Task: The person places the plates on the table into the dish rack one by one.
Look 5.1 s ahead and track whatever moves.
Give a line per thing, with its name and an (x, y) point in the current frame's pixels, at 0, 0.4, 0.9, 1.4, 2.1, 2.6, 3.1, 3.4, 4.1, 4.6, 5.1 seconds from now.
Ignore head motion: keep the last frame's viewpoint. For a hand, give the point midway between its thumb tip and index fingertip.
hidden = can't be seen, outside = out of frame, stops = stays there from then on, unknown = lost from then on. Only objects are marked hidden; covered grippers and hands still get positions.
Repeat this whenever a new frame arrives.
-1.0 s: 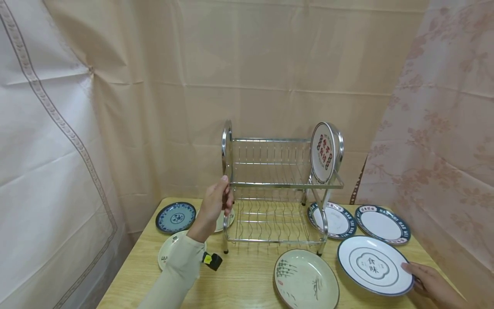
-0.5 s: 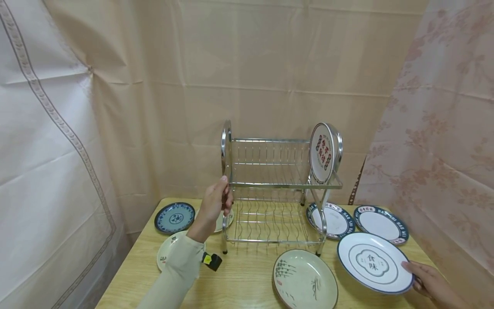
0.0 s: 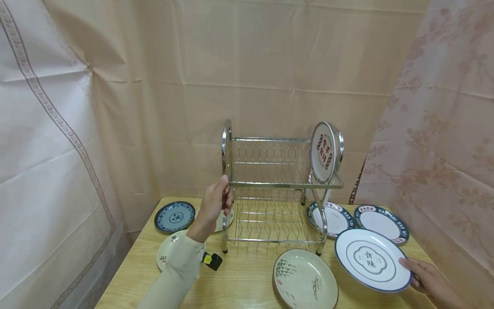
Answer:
white plate with thin blue rim and Chinese characters: (374, 260) (374, 259) (373, 256) (373, 254) (372, 251) (372, 248) (372, 245) (372, 244) (371, 236) (371, 231) (370, 225)
right hand: (401, 267) (400, 263) (401, 260) (400, 257) (401, 255) unknown

